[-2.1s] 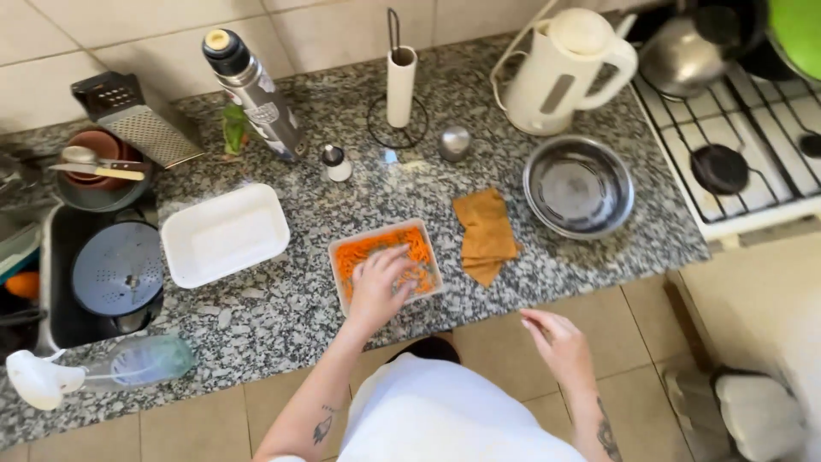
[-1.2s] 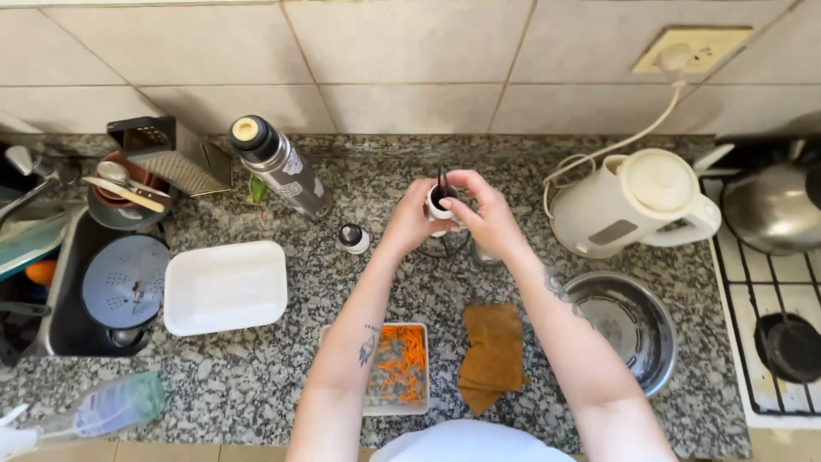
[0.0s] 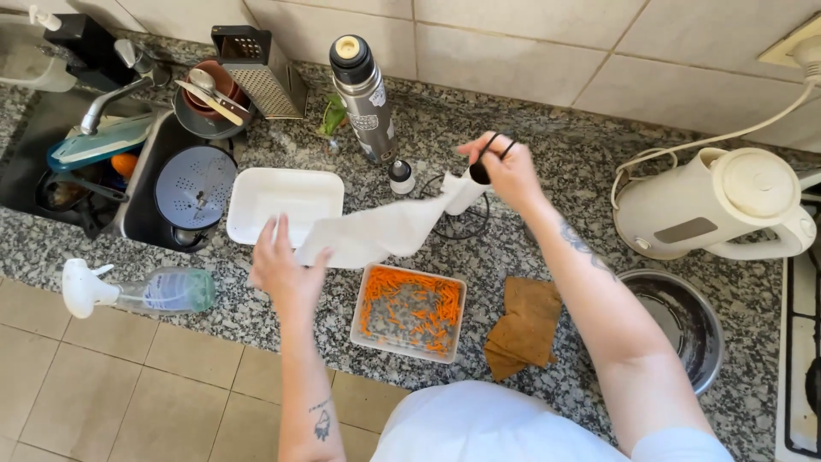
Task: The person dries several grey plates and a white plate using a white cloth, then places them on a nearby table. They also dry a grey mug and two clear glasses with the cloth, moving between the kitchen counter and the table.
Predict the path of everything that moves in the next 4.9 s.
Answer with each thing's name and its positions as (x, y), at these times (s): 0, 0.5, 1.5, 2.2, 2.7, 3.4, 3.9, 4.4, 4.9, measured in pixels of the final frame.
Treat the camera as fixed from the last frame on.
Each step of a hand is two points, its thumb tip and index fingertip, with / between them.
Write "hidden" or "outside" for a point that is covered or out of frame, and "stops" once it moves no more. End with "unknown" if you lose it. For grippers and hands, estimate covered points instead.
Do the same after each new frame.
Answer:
white paper towel sheet: (372, 234) (344, 254) outside outside outside outside outside outside outside
paper towel roll: (467, 189) (496, 189) (485, 188) stops
left hand: (327, 249)/(282, 214) (322, 258)/(331, 246) outside outside outside outside outside outside outside
right hand: (486, 159)/(468, 162) (518, 158)/(502, 167) (410, 331)/(428, 318) outside outside outside outside outside outside

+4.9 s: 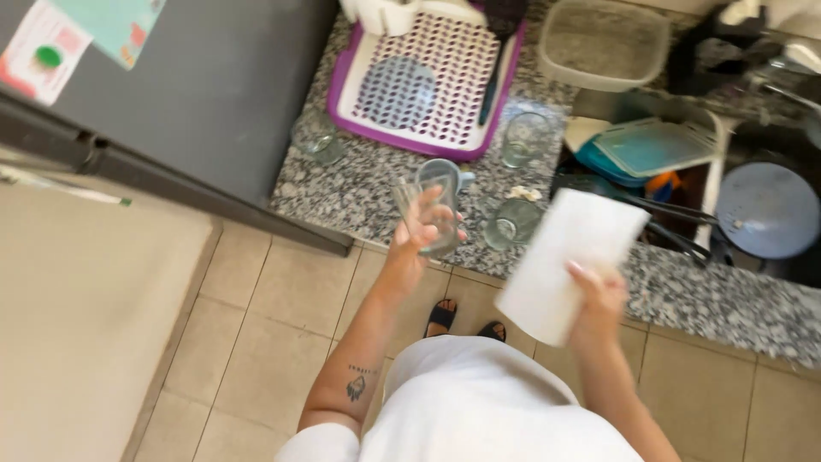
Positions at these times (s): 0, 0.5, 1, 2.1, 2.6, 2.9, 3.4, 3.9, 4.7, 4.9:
white paper towel sheet: (568, 266) (561, 255) (550, 308) outside outside outside outside outside outside outside
clear drinking glass: (430, 218) (539, 297) (523, 306) outside outside outside outside outside outside outside
left hand: (434, 231)/(436, 191) (527, 303)/(569, 278) (531, 344)/(537, 282) outside outside outside outside outside outside outside
right hand: (571, 271)/(580, 271) (574, 311)/(575, 232) (537, 343)/(548, 335) outside outside outside outside outside outside outside

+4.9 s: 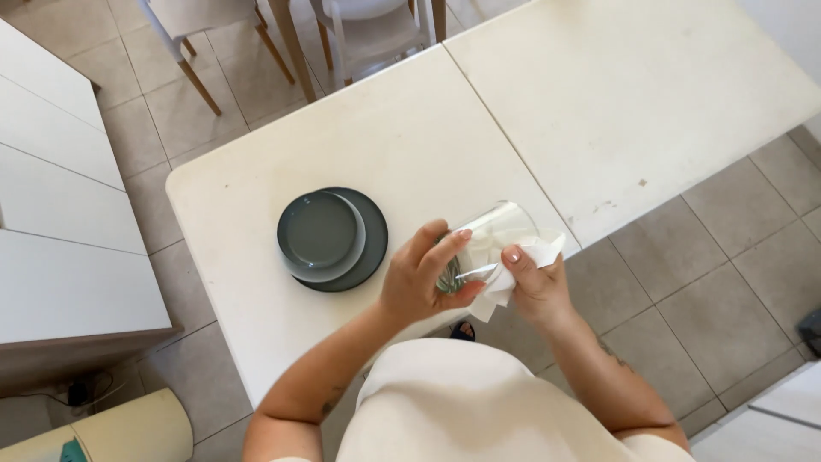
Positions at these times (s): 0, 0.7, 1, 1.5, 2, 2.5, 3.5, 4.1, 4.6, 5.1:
white paper towel sheet: (509, 259) (468, 270) (444, 291) (455, 320) (436, 278) (459, 310) (546, 338) (788, 426) outside outside
clear drinking glass: (482, 248) (450, 261) (442, 270) (427, 303) (427, 272) (429, 324) (386, 160) hidden hidden hidden
left hand: (481, 282)/(466, 231) (426, 271)/(426, 242) (405, 240)/(433, 250) (414, 337)/(424, 309) (410, 298)/(411, 246) (418, 363)/(452, 350) (403, 173)/(368, 153) unknown
right hand: (502, 243)/(497, 227) (458, 262)/(465, 280) (443, 290)/(451, 297) (435, 345)/(468, 340) (415, 275)/(426, 288) (442, 343)/(465, 320) (583, 337)/(560, 323) outside/(788, 432) outside outside

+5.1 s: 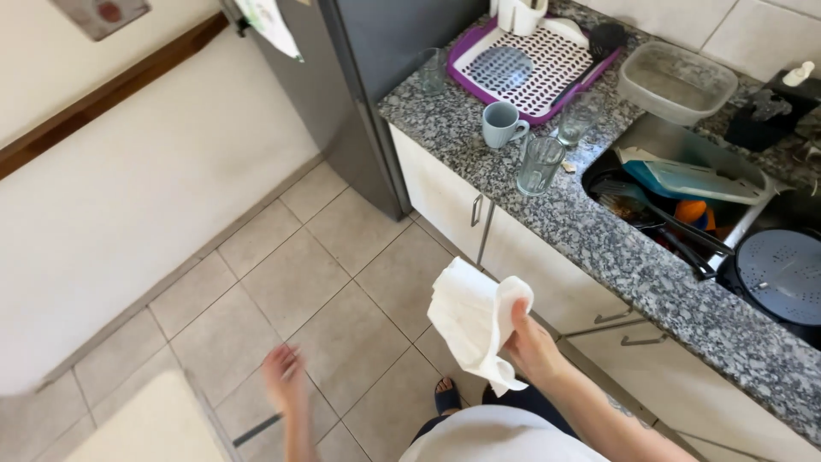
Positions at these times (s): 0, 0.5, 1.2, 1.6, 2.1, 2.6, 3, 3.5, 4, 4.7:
white paper towel sheet: (477, 321) (535, 158) (549, 58) (506, 39) (512, 44) (522, 43) (513, 37) (525, 19) (553, 19) (545, 53)
clear drinking glass: (432, 72) (432, 72) (438, 46) (486, 60) (518, 41) (528, 37) (525, 45) (529, 0) outside (532, 41)
left hand: (301, 361)/(282, 354) (443, 163)/(437, 149) (452, 56)/(435, 45) (483, 66)/(501, 70) (515, 13)/(517, 43) (519, 26)/(530, 26) (531, 6)/(532, 38) outside (525, 4)/outside (508, 48)/(549, 27)
right hand: (525, 305)/(479, 307) (585, 138)/(540, 151) (598, 41)/(558, 56) (489, 52)/(510, 40) (498, 45)/(502, 54) (513, 32)/(521, 41) (507, 31)/(509, 46) (514, 17)/(519, 18) (554, 12)/(548, 15) (540, 42)/(543, 48)

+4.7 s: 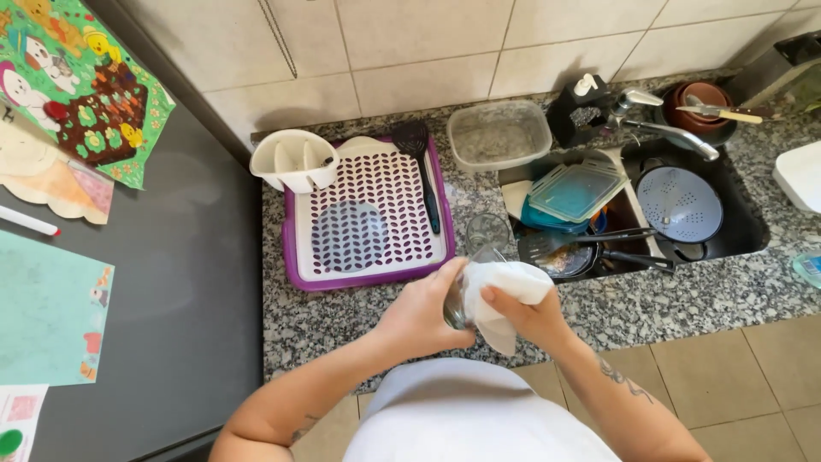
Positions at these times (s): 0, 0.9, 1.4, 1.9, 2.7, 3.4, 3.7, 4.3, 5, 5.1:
white paper towel sheet: (503, 295) (500, 309) (493, 298) (491, 306) (499, 307) (491, 320) (479, 326) (466, 318) (542, 288) (531, 293)
clear drinking glass: (475, 293) (465, 306) (470, 309) (455, 306) (466, 320) (459, 320) (466, 311) (474, 302) (506, 319) (505, 342)
left hand: (470, 331)/(471, 261) (469, 356)/(477, 310) (475, 350)/(472, 288) (462, 348)/(478, 307) (464, 343)/(488, 315) (453, 344)/(483, 335) (461, 345)/(454, 278) (447, 265)/(460, 269) (455, 315)/(468, 272) (459, 312)/(477, 295)
right hand: (485, 287)/(486, 284) (485, 316)/(488, 311) (478, 288)/(474, 290) (478, 307)/(481, 297) (485, 317)/(483, 297) (483, 353)/(472, 316) (465, 336)/(461, 320) (465, 313)/(471, 318) (528, 254)/(520, 264) (520, 260)/(507, 274)

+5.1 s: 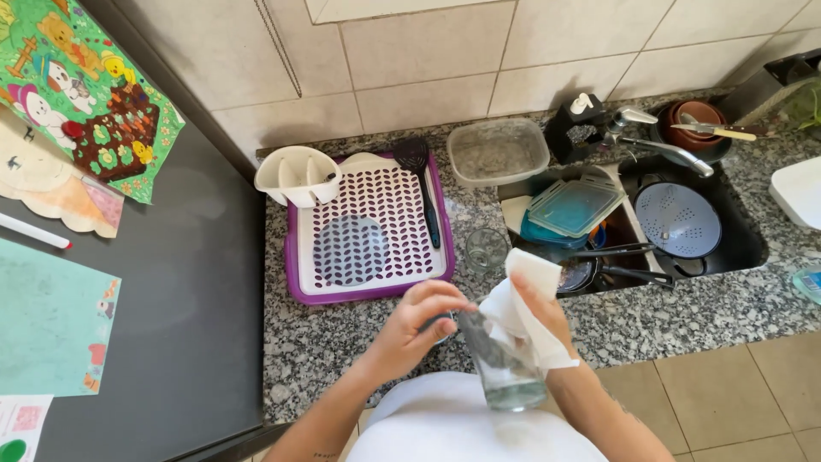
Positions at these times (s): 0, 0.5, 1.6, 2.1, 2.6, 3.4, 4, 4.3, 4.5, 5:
white paper towel sheet: (526, 311) (556, 281) (503, 306) (507, 297) (499, 304) (504, 327) (494, 307) (504, 337) (500, 338) (602, 407)
clear drinking glass: (500, 359) (455, 314) (480, 326) (469, 300) (448, 284) (466, 344) (461, 325) (460, 363) (470, 382) (633, 422)
left hand: (452, 328)/(471, 312) (440, 299)/(444, 305) (497, 351)/(511, 311) (488, 306)/(487, 275) (468, 289)/(467, 260) (483, 354)/(500, 324) (486, 324)/(480, 292) (480, 381)/(495, 348) (481, 384)/(509, 357) (646, 440)/(691, 412)
right hand: (515, 277)/(503, 291) (582, 282)/(545, 287) (490, 280)/(473, 282) (498, 277)/(493, 282) (496, 289)/(484, 291) (483, 382)/(453, 352) (464, 345)/(439, 319) (498, 317)/(480, 300) (499, 315)/(484, 299) (601, 343)/(587, 327)

